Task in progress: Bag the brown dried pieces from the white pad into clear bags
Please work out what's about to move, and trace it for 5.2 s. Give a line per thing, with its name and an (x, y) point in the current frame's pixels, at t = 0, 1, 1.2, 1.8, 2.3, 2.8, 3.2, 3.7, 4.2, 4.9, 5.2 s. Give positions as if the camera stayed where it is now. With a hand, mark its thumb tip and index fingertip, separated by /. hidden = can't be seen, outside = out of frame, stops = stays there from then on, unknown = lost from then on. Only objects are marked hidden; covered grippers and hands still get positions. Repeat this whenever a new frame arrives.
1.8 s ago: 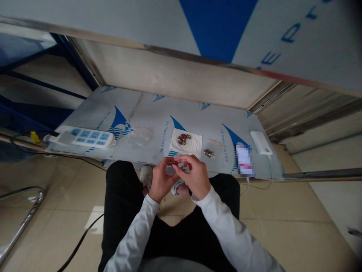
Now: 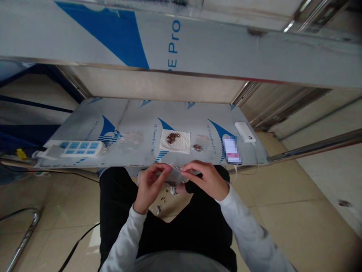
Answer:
small clear zip bag: (176, 175) (174, 177) (176, 177) (180, 174) (201, 143) stops
small clear zip bag: hidden hidden hidden hidden hidden (131, 143) (145, 148) (160, 172) (164, 178) (154, 184) (150, 182)
left hand: (169, 170)/(169, 170) (170, 173)/(169, 173) (174, 176)/(175, 175) (176, 172)/(181, 173) (132, 147)/(129, 147) (133, 148)/(129, 145) (145, 158)/(137, 151) (162, 174)/(163, 173) (168, 184)/(165, 175) (161, 181)/(157, 176) (158, 180)/(154, 174)
right hand: (184, 173)/(182, 174) (179, 173)/(179, 174) (179, 176)/(178, 177) (182, 174)/(182, 175) (205, 136)/(210, 135) (191, 155)/(193, 147) (152, 145)/(154, 144) (161, 182)/(162, 174) (174, 175)/(171, 172) (174, 141)/(170, 136) (174, 140)/(170, 139)

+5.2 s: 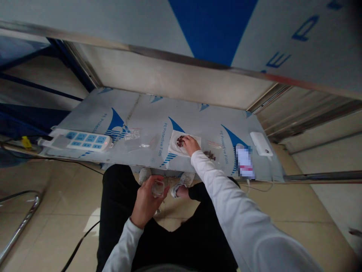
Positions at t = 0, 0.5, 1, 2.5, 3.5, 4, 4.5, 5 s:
small clear zip bag: (158, 189) (162, 178) (178, 170) (165, 173) (169, 172) (177, 180) (174, 198) (187, 198)
left hand: (167, 188)/(162, 180) (169, 177)/(166, 171) (182, 171)/(182, 166) (172, 170)/(169, 164) (175, 171)/(172, 163) (179, 181)/(184, 172) (185, 202)/(176, 181) (179, 194)/(179, 190)
right hand: (184, 143)/(180, 141) (187, 140)/(184, 139) (180, 169)/(177, 169) (191, 142)/(188, 140) (179, 151)/(177, 148) (176, 181)/(175, 178) (187, 199)/(186, 198) (197, 197)/(198, 190)

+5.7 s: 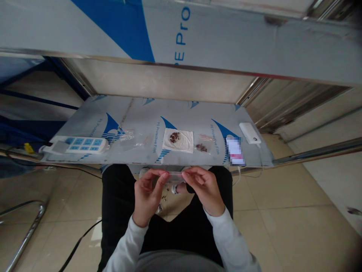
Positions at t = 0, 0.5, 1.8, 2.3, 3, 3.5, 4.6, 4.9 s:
small clear zip bag: (175, 178) (175, 178) (176, 190) (175, 181) (176, 178) (177, 181) (178, 180) (176, 176)
left hand: (167, 175)/(165, 175) (165, 177)/(163, 175) (170, 186)/(168, 183) (174, 172)/(173, 170) (174, 171)/(175, 169) (176, 172)/(176, 169) (175, 171)/(176, 173) (173, 170)/(174, 170)
right hand: (183, 175)/(183, 176) (185, 176)/(184, 176) (183, 188)/(181, 186) (179, 172)/(178, 169) (179, 171)/(178, 169) (180, 173)/(179, 171) (181, 171)/(181, 173) (177, 173)/(178, 172)

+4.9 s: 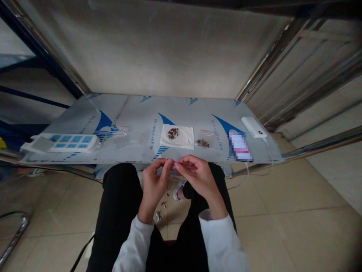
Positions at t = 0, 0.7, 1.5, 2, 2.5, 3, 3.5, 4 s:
small clear zip bag: (174, 168) (207, 136) (204, 139) stops
small clear zip bag: hidden (121, 133) (157, 152) (161, 155) (167, 162) (170, 162) (171, 173) (157, 168)
left hand: (170, 163)/(172, 164) (138, 137)/(133, 134) (157, 150)/(160, 150) (155, 155)/(155, 155) (166, 161)/(166, 158) (166, 167)/(165, 170) (180, 184)/(172, 154) (167, 166)/(160, 160)
right hand: (175, 166)/(176, 165) (209, 128)/(213, 126) (158, 146)/(159, 143) (166, 156)/(167, 152) (168, 164)/(165, 163) (176, 160)/(175, 159) (176, 168)/(171, 164) (173, 137)/(174, 135)

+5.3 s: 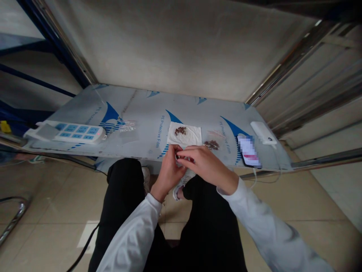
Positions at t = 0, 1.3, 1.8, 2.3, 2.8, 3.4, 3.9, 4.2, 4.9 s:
small clear zip bag: (179, 160) (166, 160) (168, 162) (167, 161) (171, 163) (178, 165) (183, 169) (184, 173) (181, 157)
left hand: (184, 162)/(182, 153) (172, 158)/(167, 153) (174, 162)/(170, 155) (173, 159)/(168, 153) (179, 168)/(172, 153) (175, 160)/(174, 160) (178, 163)/(178, 164) (184, 166)/(184, 168) (166, 154)/(168, 159)
right hand: (178, 162)/(174, 162) (179, 134)/(179, 131) (170, 158)/(167, 161) (180, 140)/(179, 138) (174, 166)/(175, 168) (183, 162)/(182, 160) (187, 164)/(188, 166) (188, 167)/(186, 169) (192, 152)/(191, 139)

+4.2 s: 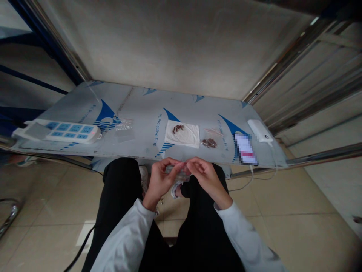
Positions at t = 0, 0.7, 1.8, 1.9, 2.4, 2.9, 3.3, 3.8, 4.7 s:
small clear zip bag: (183, 172) (179, 156) (213, 138) stops
small clear zip bag: hidden hidden (146, 133) (160, 142) (170, 154) (173, 156) (178, 162) (177, 169) (166, 161)
left hand: (183, 165)/(182, 166) (165, 153)/(166, 157) (149, 141)/(147, 133) (160, 148)/(160, 140) (172, 148)/(172, 151) (173, 157)/(177, 156) (174, 161)/(170, 169) (183, 172)/(183, 151) (172, 160)/(168, 153)
right hand: (186, 165)/(185, 167) (191, 150)/(189, 138) (184, 138)/(185, 133) (167, 144)/(168, 139) (177, 157)/(170, 151) (175, 160)/(175, 155) (186, 157)/(181, 153) (176, 167)/(173, 167) (181, 128)/(177, 127)

